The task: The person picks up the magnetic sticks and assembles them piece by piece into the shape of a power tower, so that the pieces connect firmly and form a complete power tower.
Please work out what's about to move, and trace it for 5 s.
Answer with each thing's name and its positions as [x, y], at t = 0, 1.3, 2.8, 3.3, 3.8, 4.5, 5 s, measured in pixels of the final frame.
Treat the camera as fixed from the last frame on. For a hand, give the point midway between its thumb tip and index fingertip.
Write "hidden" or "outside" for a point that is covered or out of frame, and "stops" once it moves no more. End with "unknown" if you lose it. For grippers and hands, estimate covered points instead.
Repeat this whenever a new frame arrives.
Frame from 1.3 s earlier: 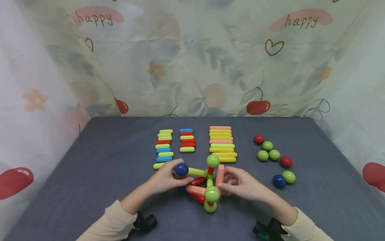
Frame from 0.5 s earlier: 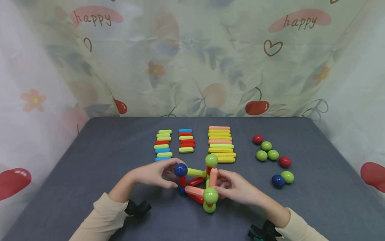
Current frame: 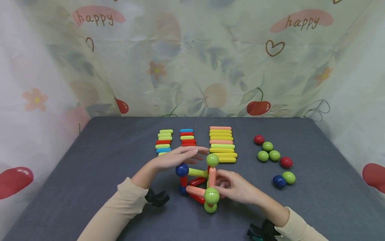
magnetic stick-and-ball tower: [201, 185] [201, 185] [194, 189] stops
long pink magnetic stick: [212, 178] [212, 179] [204, 188] stops
short lime magnetic stick: [187, 150] [187, 150] [187, 150] [187, 150] [188, 154] [198, 147] [203, 145]
left hand: [203, 151] [192, 166] [182, 174] [183, 174] [183, 173] [185, 170] [187, 169]
right hand: [210, 182] [210, 184] [205, 154] [190, 150] [192, 153] [200, 150] [205, 149]

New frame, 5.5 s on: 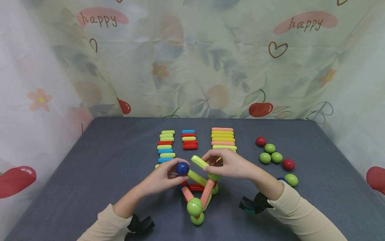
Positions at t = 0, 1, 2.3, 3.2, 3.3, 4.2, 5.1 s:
long pink magnetic stick: [206, 192] [207, 194] [206, 193] [207, 193] [207, 193] [207, 177] [207, 181]
short lime magnetic stick: [200, 163] [200, 171] [197, 172] [195, 173] [195, 173] [192, 167] [193, 167]
short red magnetic stick: [190, 147] [190, 147] [190, 147] [191, 150] [192, 152] [215, 163] [210, 174]
right hand: [204, 165] [202, 172] [196, 147] [193, 150] [193, 150] [215, 165] [211, 174]

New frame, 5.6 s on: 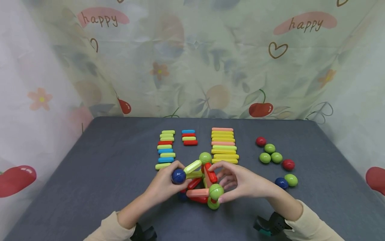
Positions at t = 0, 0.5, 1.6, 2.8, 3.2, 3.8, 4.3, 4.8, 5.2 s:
short lime magnetic stick: [192, 167] [192, 167] [194, 170] [198, 166] stops
short red magnetic stick: [211, 173] [209, 174] [205, 187] [215, 178] [217, 179] [215, 170] [215, 170] [215, 171] [215, 176]
short red magnetic stick: [190, 143] [190, 143] [191, 143] [205, 157] [205, 182] [204, 184] [204, 185] [203, 184] [200, 182]
right hand: [213, 180] [212, 179] [192, 144] [208, 160] [207, 183] [206, 185] [206, 187] [207, 184] [233, 162]

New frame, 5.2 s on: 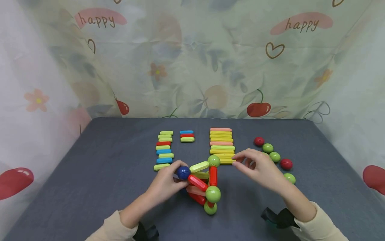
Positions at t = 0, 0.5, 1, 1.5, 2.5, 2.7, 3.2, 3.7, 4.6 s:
short red magnetic stick: [213, 176] [211, 176] [208, 177] [205, 184] [206, 188] [206, 188] [207, 188] [207, 191] [202, 186]
short red magnetic stick: [198, 183] [195, 181] [192, 180] [188, 184] [188, 187] [188, 187] [189, 187] [190, 187] [187, 178]
short lime magnetic stick: [187, 139] [187, 139] [187, 139] [187, 139] [197, 142] [210, 156] [217, 165] stops
left hand: [189, 175] [188, 172] [187, 170] [186, 172] [188, 174] [187, 174] [186, 171] [193, 186] [192, 186]
right hand: [231, 162] [228, 162] [201, 146] [189, 140] [198, 144] [209, 155] [217, 165] [219, 168] [255, 157]

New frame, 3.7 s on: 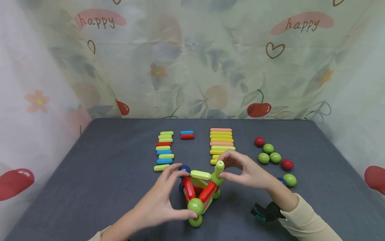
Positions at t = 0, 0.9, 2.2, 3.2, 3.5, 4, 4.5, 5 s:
magnetic stick-and-ball tower: [199, 192] [199, 186] [197, 187] [193, 190] [191, 194] stops
short red magnetic stick: [207, 191] [202, 186] [197, 190] [190, 192] [187, 196] stops
short red magnetic stick: [189, 188] [187, 178] [186, 176] [185, 175] [187, 178] stops
short lime magnetic stick: [219, 169] [219, 168] [216, 183] [208, 191] [204, 203] [203, 207] stops
green magnetic ball: [263, 158] [262, 158] [219, 173] [210, 179] [205, 191] [203, 195] stops
left hand: [193, 187] [192, 187] [190, 185] [185, 182] [184, 184] [184, 185] [187, 185] [187, 181]
right hand: [219, 168] [256, 157] [215, 173] [210, 148] [196, 140] [187, 136] [190, 143] [192, 143]

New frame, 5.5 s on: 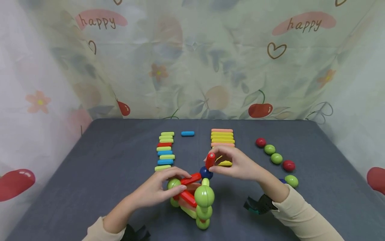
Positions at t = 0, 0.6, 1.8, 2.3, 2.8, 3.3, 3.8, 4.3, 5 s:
short lime magnetic stick: [205, 183] hidden [206, 183] [207, 183] [209, 182] [210, 181] [210, 181] [210, 181] [200, 192]
short lime magnetic stick: [204, 209] hidden [203, 208] [204, 208] [205, 207] [205, 205] [205, 204] [205, 204] [185, 203]
green magnetic ball: [204, 196] hidden [204, 196] [204, 196] [205, 194] [205, 191] [205, 191] [205, 192] [183, 190]
short red magnetic stick: [210, 161] [208, 164] [209, 164] [209, 165] [213, 168] [213, 167] [213, 165] [214, 165] [213, 173]
red magnetic ball: [260, 143] [260, 143] [260, 137] [225, 145] [216, 156] [215, 155] [216, 154] [216, 154] [214, 162]
right hand: [209, 164] [207, 166] [253, 137] [223, 143] [214, 156] [213, 154] [214, 152] [215, 152] [198, 134]

